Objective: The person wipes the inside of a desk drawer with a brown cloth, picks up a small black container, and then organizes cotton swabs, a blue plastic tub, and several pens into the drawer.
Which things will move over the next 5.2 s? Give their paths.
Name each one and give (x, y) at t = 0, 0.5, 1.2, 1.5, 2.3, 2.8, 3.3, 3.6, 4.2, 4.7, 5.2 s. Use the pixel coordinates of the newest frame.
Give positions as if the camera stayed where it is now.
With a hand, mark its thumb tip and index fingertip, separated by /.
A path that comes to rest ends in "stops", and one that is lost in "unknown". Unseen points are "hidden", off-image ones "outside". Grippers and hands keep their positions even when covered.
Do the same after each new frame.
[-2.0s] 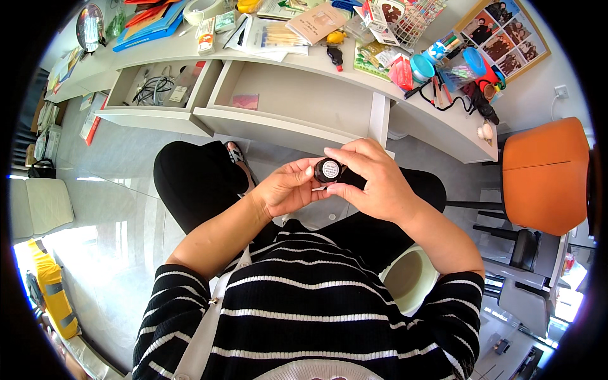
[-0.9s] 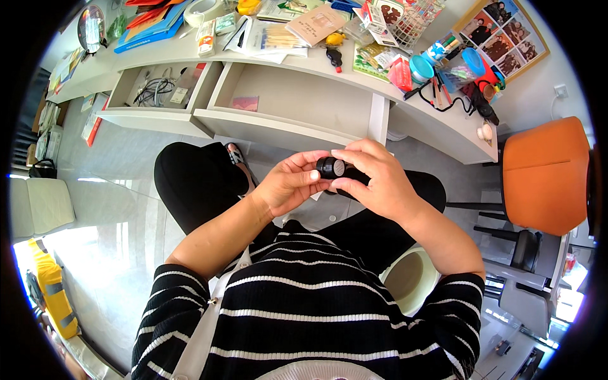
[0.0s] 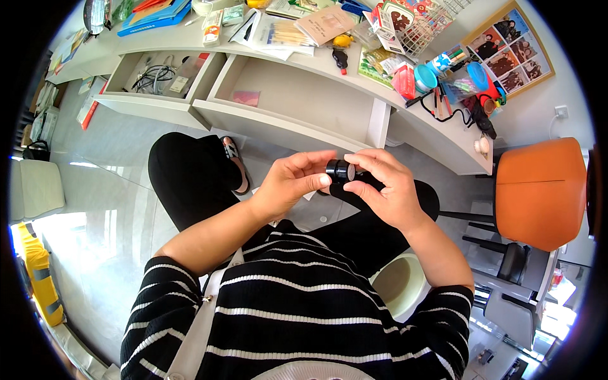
small black jar with white label: (340, 172) (339, 179) (340, 174) (341, 159) (340, 182) (336, 187) (334, 182) (328, 184) (334, 181) (339, 177) (329, 157)
left hand: (325, 176)/(333, 155) (327, 176)/(341, 171) (330, 186)/(338, 156) (337, 185)/(331, 133) (331, 200)/(340, 172) (330, 208)/(336, 168) (323, 204)/(329, 159) (314, 165)/(334, 184) (318, 173)/(340, 181) (330, 179)/(345, 167) (314, 152)/(338, 161)
right hand: (347, 188)/(350, 157) (348, 193)/(346, 163) (346, 174)/(343, 163) (349, 169)/(347, 151) (342, 201)/(344, 164) (339, 201)/(338, 171) (338, 189)/(338, 168) (330, 201)/(337, 164) (334, 196)/(337, 162) (337, 190)/(349, 158) (356, 166)/(346, 145)

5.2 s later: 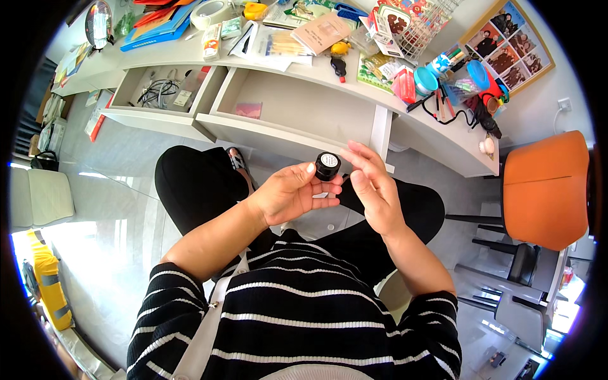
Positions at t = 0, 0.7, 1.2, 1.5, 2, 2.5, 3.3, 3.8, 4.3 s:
small black jar with white label: (328, 166) (338, 178) (328, 180) (350, 190) (458, 181) (397, 161) hidden hidden hidden
left hand: (312, 162)/(337, 170) (317, 160)/(338, 174) (320, 169)/(323, 177) (342, 181)/(342, 181) (373, 145)/(377, 146) (376, 124)/(373, 125) (343, 96)/(373, 121) (304, 111)/(343, 136) (283, 121)/(296, 137)
right hand: (354, 174)/(345, 154) (335, 192)/(347, 167) (339, 194)/(347, 168) (346, 197)/(356, 178) (458, 180)/(466, 180) (393, 157)/(400, 156) (433, 181)/(427, 187) (432, 148)/(380, 149) (278, 208)/(278, 194)

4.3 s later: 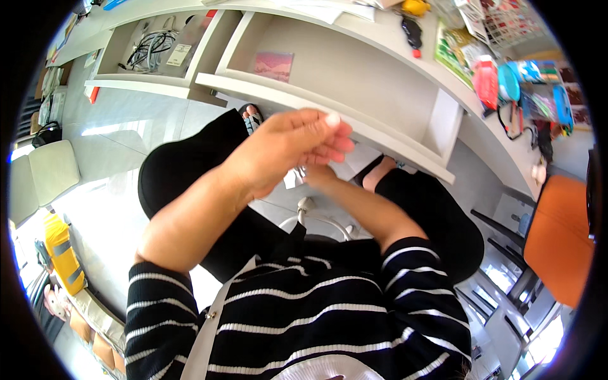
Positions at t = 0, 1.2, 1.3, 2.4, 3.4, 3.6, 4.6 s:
white paper sheet: (350, 165) (343, 174) (342, 174) (341, 218) (365, 232) (370, 230) (372, 210)
left hand: (333, 113)/(346, 133) (307, 151)/(325, 165) (304, 155)/(321, 169) (340, 166)/(357, 179) (365, 194)/(378, 181) (365, 190)/(382, 183) (368, 159)/(372, 161)
right hand: (302, 179)/(303, 161) (322, 184)/(337, 180) (319, 186)/(336, 180) (349, 243)/(376, 218) (368, 208)/(374, 204) (415, 211)/(419, 190) (358, 221)/(396, 165)

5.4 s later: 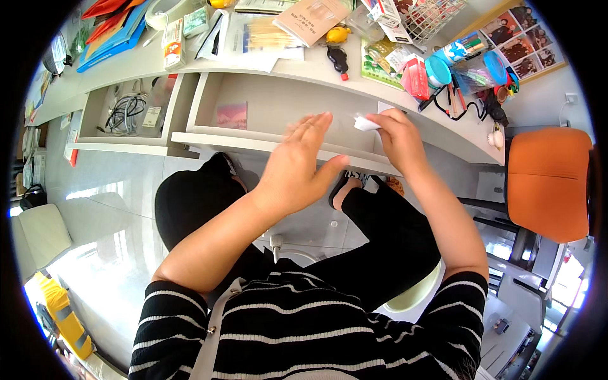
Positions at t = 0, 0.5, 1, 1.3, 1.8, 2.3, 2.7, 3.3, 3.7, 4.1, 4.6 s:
white paper sheet: (366, 123) (337, 126) (338, 113) (337, 124) (367, 157) hidden hidden hidden hidden hidden hidden
flat pink paper packet: (312, 17) (312, 17) (312, 17) (312, 17) (312, 17) (312, 17) (316, 6) (283, 116) (278, 123) (236, 114) (236, 114)
bag of cotton swabs: (267, 38) (267, 38) (267, 38) (267, 38) (267, 38) (267, 38) (267, 38) (267, 38) (267, 38) (265, 35) (283, 28)
left hand: (346, 161)/(331, 121) (312, 172)/(315, 153) (312, 166)/(314, 154) (310, 172)/(312, 160) (310, 173)/(310, 164) (307, 170)/(305, 157) (299, 126)/(290, 112) (245, 74)/(242, 74) (266, 91)/(261, 88) (276, 87)/(273, 88) (252, 56)/(253, 56)
right hand: (379, 128)/(368, 116) (350, 124)/(347, 125) (346, 117)/(341, 118) (346, 123)/(341, 125) (367, 153)/(365, 147) (328, 182)/(328, 166) (287, 36)/(309, 9) (327, 108)/(323, 111) (298, 126)/(303, 131) (280, 37)/(281, 21) (303, 24)/(285, 20)

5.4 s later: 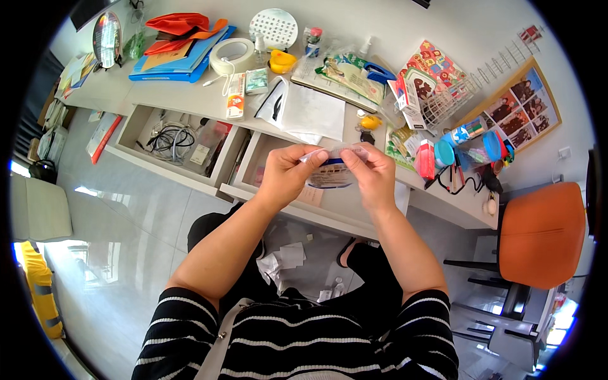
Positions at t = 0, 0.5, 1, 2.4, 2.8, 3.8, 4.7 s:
bag of cotton swabs: (331, 169) (345, 172) (344, 163) (358, 183) (338, 180) (315, 162) (336, 192)
red and white stapler box: (405, 95) (405, 95) (405, 88) (387, 158) (379, 142) (324, 132) (357, 154)
blue stapler: (379, 72) (379, 72) (379, 72) (379, 72) (379, 72) (380, 72) (369, 192)
left hand: (324, 155)/(327, 153) (333, 163)/(336, 157) (326, 144)/(332, 144) (348, 164)/(352, 160) (340, 159)/(343, 157) (315, 123)/(316, 132) (346, 142)/(343, 143)
right hand: (344, 152)/(342, 151) (377, 130)/(367, 134) (414, 98)/(419, 96) (407, 169)/(404, 161) (400, 154)/(390, 146) (387, 76)/(382, 56) (373, 204)/(368, 189)

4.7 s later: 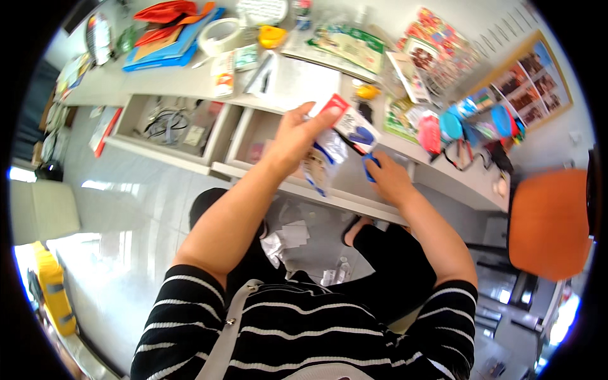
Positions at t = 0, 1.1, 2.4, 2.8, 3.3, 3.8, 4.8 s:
bag of cotton swabs: (322, 163) (147, 153) (140, 160) (141, 161) (147, 157) (148, 157) (151, 148)
red and white stapler box: (348, 123) (116, 125) (109, 137) (108, 136) (140, 119) (173, 101) (150, 111)
blue stapler: (370, 166) (177, 109) (181, 129) (174, 140) stops
left hand: (334, 110)/(334, 113) (114, 135)/(121, 136) (106, 149)/(114, 145) (106, 150)/(113, 147) (118, 137)/(130, 137) (116, 135)/(129, 135) (115, 131)/(129, 128)
right hand: (374, 179)/(368, 163) (187, 103)/(196, 103) (205, 143)/(198, 136) (174, 129)/(172, 118) (168, 108)/(169, 112) (195, 101)/(196, 100) (207, 133)/(214, 106)

